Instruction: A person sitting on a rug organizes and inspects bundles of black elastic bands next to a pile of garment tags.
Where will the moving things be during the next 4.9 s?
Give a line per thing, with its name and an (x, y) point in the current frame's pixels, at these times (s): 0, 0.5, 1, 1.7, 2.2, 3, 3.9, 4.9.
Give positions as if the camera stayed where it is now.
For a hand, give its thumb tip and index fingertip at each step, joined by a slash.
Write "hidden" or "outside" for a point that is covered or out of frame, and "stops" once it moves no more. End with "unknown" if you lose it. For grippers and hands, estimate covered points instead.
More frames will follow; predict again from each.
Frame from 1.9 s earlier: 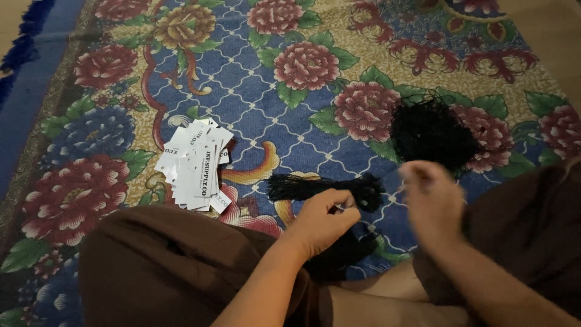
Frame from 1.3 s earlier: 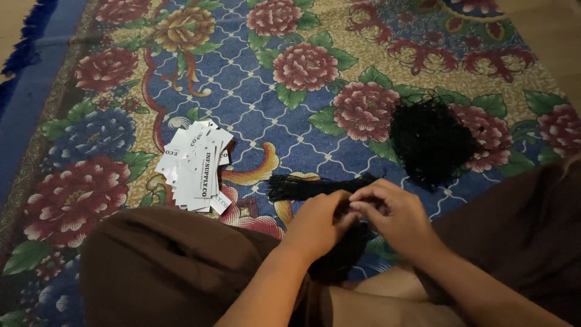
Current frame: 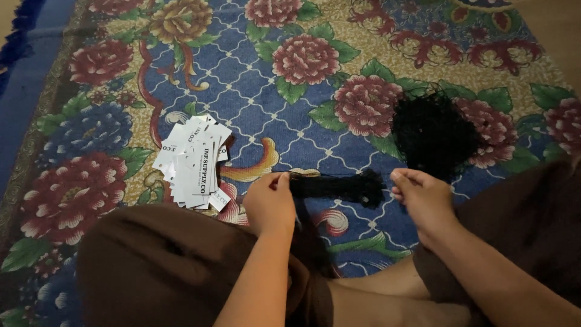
thin black elastic string: (340, 176) (327, 178) (321, 179) hidden hidden hidden hidden hidden
thin black elastic string: hidden hidden hidden hidden hidden hidden (393, 168) (353, 198)
left hand: (285, 177)/(284, 181) (273, 180)/(272, 182) (266, 180)/(265, 183) (261, 186)/(257, 181) (262, 188)/(254, 185) (267, 190)/(257, 186) (315, 189)/(314, 178) (354, 206)/(354, 201)
right hand: (396, 174)/(398, 174) (382, 179)/(385, 176) (379, 182)/(380, 179) (420, 174)/(416, 170) (420, 175)/(425, 165) (428, 170)/(433, 163) (392, 168)/(396, 164) (356, 202)/(357, 198)

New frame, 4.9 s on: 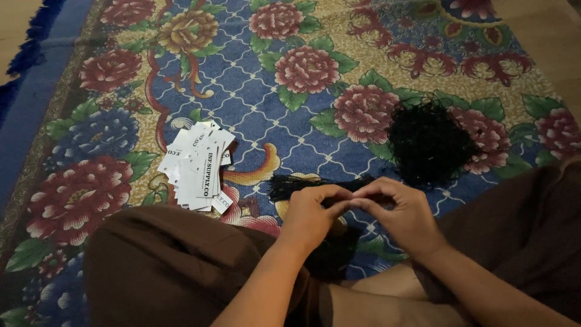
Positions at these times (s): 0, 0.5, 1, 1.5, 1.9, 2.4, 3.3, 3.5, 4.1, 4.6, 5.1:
thin black elastic string: (351, 197) (362, 193) (376, 179) (376, 177) (368, 171) (358, 174) (353, 202) (351, 203) (352, 198) (345, 189) (330, 181)
left hand: (352, 205)/(352, 201) (352, 203)/(355, 203) (335, 183)/(333, 185) (330, 180)/(332, 183) (310, 172)/(316, 168) (313, 175)/(318, 182) (348, 207)/(349, 213) (346, 206)/(348, 209) (339, 201)/(341, 206) (313, 192)/(312, 199) (271, 189)/(282, 198)
right hand: (354, 202)/(355, 198) (382, 178)/(371, 174) (425, 178)/(423, 168) (434, 179)/(428, 166) (437, 180)/(429, 169) (414, 172)/(407, 164) (359, 208)/(356, 200) (361, 211)/(355, 204) (364, 195)/(362, 195) (380, 184)/(378, 184) (384, 179)/(382, 180)

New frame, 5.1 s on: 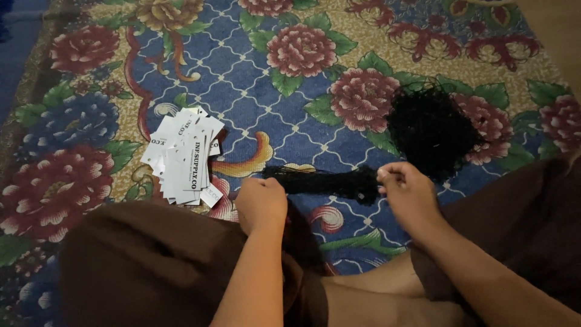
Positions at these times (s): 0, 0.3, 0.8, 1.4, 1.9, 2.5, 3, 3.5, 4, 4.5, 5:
thin black elastic string: hidden hidden hidden hidden hidden (365, 180) (349, 200) (368, 191) (381, 172) (382, 169) (375, 171)
left hand: (263, 186)/(274, 196) (260, 184)/(263, 188) (261, 183)/(259, 183) (261, 181)/(256, 183) (268, 186)/(263, 185) (330, 190)/(334, 175) (359, 216)/(358, 195) (358, 200)/(363, 197) (331, 182)/(334, 184) stops
right hand: (381, 174)/(379, 175) (376, 180)/(377, 182) (375, 183)/(375, 178) (402, 167)/(405, 159) (411, 164)/(409, 163) (369, 177)/(373, 178) (355, 197)/(350, 194) (385, 162)/(369, 177) (439, 158)/(428, 153) (440, 148)/(433, 148) (432, 154)/(425, 152)

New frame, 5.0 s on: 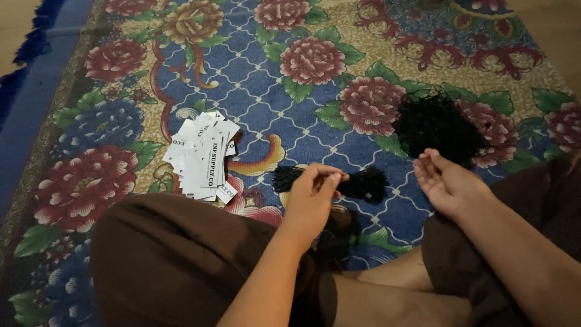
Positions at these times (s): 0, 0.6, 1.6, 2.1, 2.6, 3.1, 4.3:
thin black elastic string: (381, 169) (367, 169) (356, 180) (326, 164) (327, 176) (326, 176) hidden
left hand: (335, 179)/(341, 176) (325, 171)/(329, 171) (350, 174)/(353, 171) (274, 161)/(274, 158) (275, 174)/(271, 173) (274, 176)/(271, 176) (272, 172)/(267, 176)
right hand: (437, 154)/(430, 153) (417, 146)/(405, 163) (362, 188)/(359, 186) (378, 174)/(374, 167) (380, 181)/(380, 173) (378, 181)/(377, 176) (416, 118)/(420, 114)

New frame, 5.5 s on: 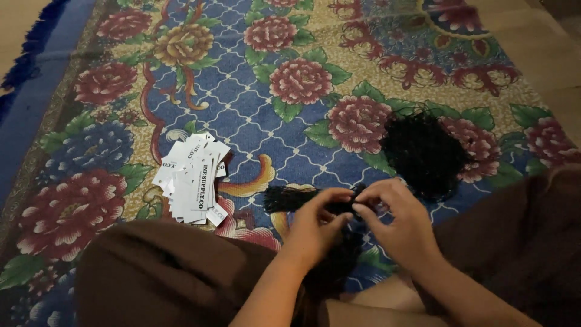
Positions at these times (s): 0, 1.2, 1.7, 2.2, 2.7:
thin black elastic string: (353, 204) (374, 205) (353, 218) (361, 214) (360, 198)
left hand: (347, 222)/(351, 195) (346, 216)/(347, 224) (348, 229)/(353, 215) (346, 221)/(354, 216) (320, 207)/(323, 203)
right hand: (359, 211)/(361, 203) (407, 196)/(396, 197) (357, 223)/(358, 221) (371, 213)/(369, 213) (400, 195)/(393, 193)

